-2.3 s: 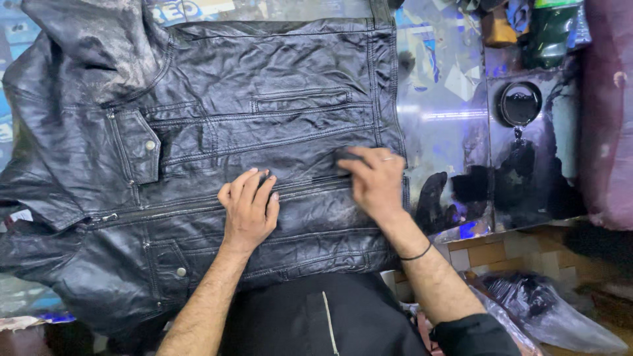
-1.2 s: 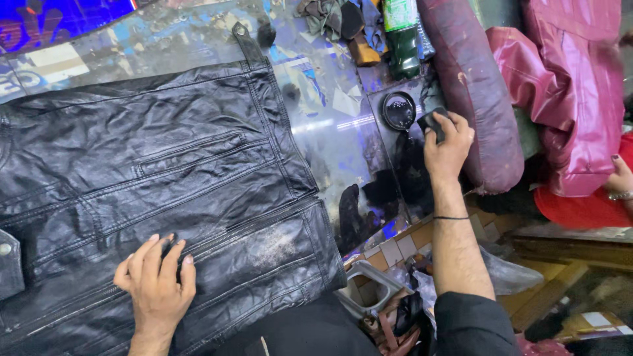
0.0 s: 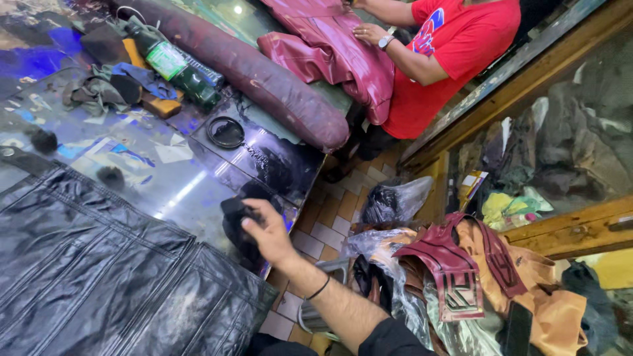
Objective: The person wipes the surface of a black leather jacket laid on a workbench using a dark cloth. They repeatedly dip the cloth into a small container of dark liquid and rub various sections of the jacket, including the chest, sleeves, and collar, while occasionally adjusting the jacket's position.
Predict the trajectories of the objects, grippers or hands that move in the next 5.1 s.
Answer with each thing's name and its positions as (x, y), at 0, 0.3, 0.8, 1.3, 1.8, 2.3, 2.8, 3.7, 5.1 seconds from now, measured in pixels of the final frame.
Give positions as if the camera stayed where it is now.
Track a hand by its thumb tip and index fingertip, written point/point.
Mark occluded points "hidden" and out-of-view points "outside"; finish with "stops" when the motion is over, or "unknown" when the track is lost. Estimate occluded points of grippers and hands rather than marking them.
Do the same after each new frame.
dark cloth pad: (237, 218) (229, 245) (242, 244) (165, 271) (114, 307) (118, 309) (176, 222) (167, 241) (183, 243)
left hand: (113, 325)/(91, 313) (102, 344)/(78, 330) outside outside outside outside outside outside outside
right hand: (246, 224)/(244, 207) (239, 244)/(236, 228) (255, 246)/(252, 229) (168, 282)/(164, 259) (124, 303)/(109, 295) (136, 291)/(118, 286) (184, 234)/(163, 230) (187, 233)/(167, 242) (201, 233)/(181, 244)

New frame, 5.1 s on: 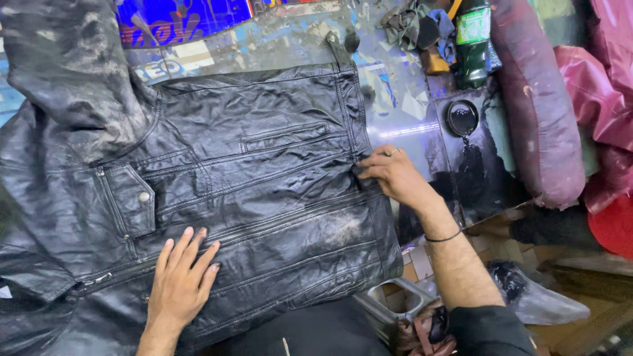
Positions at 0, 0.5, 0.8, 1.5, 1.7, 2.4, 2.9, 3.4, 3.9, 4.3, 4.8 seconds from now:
dark cloth pad: (363, 172) (370, 196) (355, 187) (354, 157) (345, 196) (279, 203) (248, 204) (237, 191) (271, 175) (301, 164) (215, 212)
left hand: (217, 265)/(217, 241) (221, 271)/(220, 247) (222, 272)/(219, 249) (218, 271)/(212, 250) (214, 269)/(208, 248) (195, 266)/(191, 244) (186, 263)/(182, 242) (183, 264)/(181, 243) (183, 265)/(180, 245) (162, 245)/(149, 232) (106, 233)/(93, 228)
right hand: (379, 176)/(363, 172) (384, 200)/(369, 197) (370, 190)/(356, 184) (353, 176)/(342, 168) (360, 198)/(348, 189) (300, 208)/(289, 197) (266, 213)/(255, 203) (256, 194)/(248, 184) (270, 183)/(266, 173) (291, 173)/(294, 162) (218, 214)/(221, 201)

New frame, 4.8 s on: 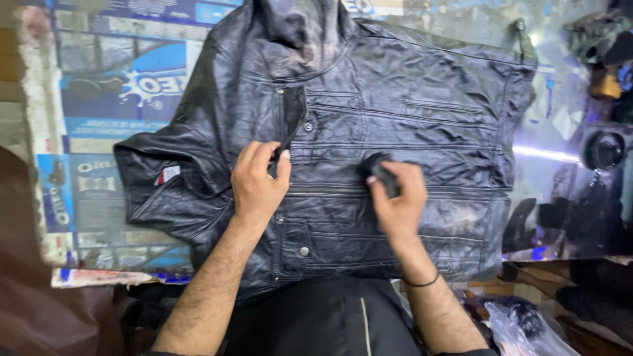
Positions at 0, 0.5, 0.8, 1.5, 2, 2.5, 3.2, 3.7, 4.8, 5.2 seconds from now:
dark cloth pad: (378, 171) (317, 151) (317, 153) (344, 147) (393, 152) (410, 155) (437, 157) (467, 155) (314, 143) (459, 149)
left hand: (287, 154)/(278, 146) (274, 155)/(267, 154) (279, 159)/(270, 154) (281, 160)/(272, 152) (280, 160)/(271, 152) (282, 160)/(273, 150) (281, 159)/(271, 149) (282, 159)/(272, 149) (274, 155)/(268, 149) (277, 157)/(270, 154)
right hand: (379, 174)/(391, 164) (318, 154)/(323, 144) (320, 155)/(326, 146) (343, 164)/(347, 146) (390, 165)/(385, 150) (404, 168)/(398, 153) (432, 165)/(431, 153) (472, 169)/(468, 157) (332, 155)/(314, 137) (452, 164)/(446, 155)

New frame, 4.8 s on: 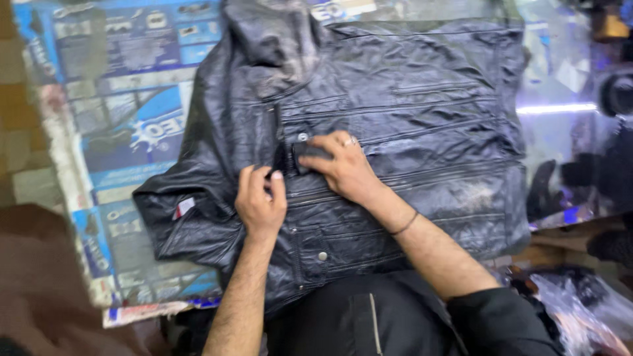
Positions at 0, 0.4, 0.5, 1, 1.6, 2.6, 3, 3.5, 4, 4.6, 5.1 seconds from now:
dark cloth pad: (309, 155) (452, 131) (494, 133) (366, 138) (509, 125) (632, 157) (555, 150) (401, 165) (456, 160) (389, 149) (362, 141)
black leather jacket: (331, 163) (328, 167) (330, 167) (327, 168) (314, 157) (321, 162) (321, 162) (321, 162) (321, 162) (321, 162) (329, 160)
left hand: (275, 174)/(269, 170) (278, 175)/(271, 173) (278, 175)/(273, 173) (278, 175)/(271, 173) (277, 175)/(268, 169) (322, 209)/(310, 198) (328, 211)/(311, 195) (314, 217)/(295, 193) (304, 207)/(287, 183) (298, 182)/(283, 162) (288, 169)/(275, 155)
right hand: (328, 162)/(307, 150) (449, 146)/(440, 139) (480, 139)/(479, 126) (380, 156)/(369, 148) (514, 135)/(513, 124) outside (544, 166)/(555, 148) (409, 171)/(396, 167) (463, 165)/(454, 155) (398, 162)/(387, 153) (352, 170)/(340, 159)

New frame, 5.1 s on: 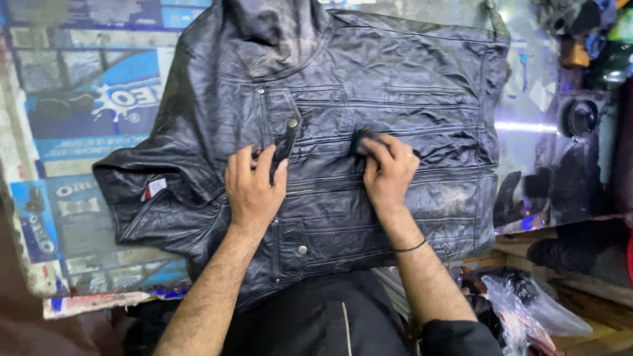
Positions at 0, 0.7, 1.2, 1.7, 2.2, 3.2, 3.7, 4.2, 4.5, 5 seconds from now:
dark cloth pad: (366, 141) (293, 191) (292, 169) (295, 161) (307, 180) (302, 167) (353, 151) (512, 138) (487, 139) (353, 123)
black leather jacket: (321, 156) (328, 156) (330, 156) (330, 158) (331, 157) (318, 157) (314, 158) (306, 154) stops
left hand: (286, 164)/(274, 149) (271, 162)/(264, 158) (270, 164)/(264, 165) (269, 164)/(263, 164) (271, 165)/(266, 161) stops
right hand: (352, 170)/(342, 158) (319, 190)/(304, 185) (315, 182)/(297, 178) (304, 177)/(290, 172) (319, 193)/(310, 177) (317, 179)/(306, 167) (356, 163)/(356, 150) (488, 146)/(485, 138) (475, 151)/(472, 141) (359, 135)/(356, 122)

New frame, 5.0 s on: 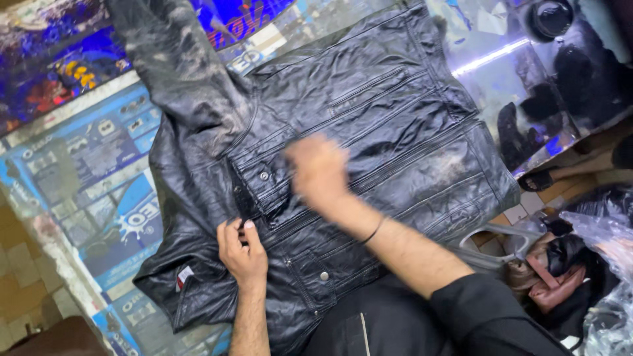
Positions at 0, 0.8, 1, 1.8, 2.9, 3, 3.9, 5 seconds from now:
dark cloth pad: (294, 153) (336, 176) (467, 102) (468, 124) (593, 72) (591, 86) (481, 141) (469, 130)
black leather jacket: (299, 183) (291, 187) (288, 188) (297, 183) (297, 183) (297, 183) (297, 183) (317, 157)
left hand: (248, 222)/(243, 220) (250, 220)/(244, 219) (256, 222)/(250, 218) (298, 231)/(277, 224) (285, 238)/(263, 233) unknown
right hand: (304, 160)/(295, 152) (344, 199)/(332, 194) (456, 118)/(448, 111) (486, 126)/(476, 117) (593, 78)/(596, 64) (591, 94)/(591, 85) (494, 146)/(496, 127) (465, 142)/(480, 123)

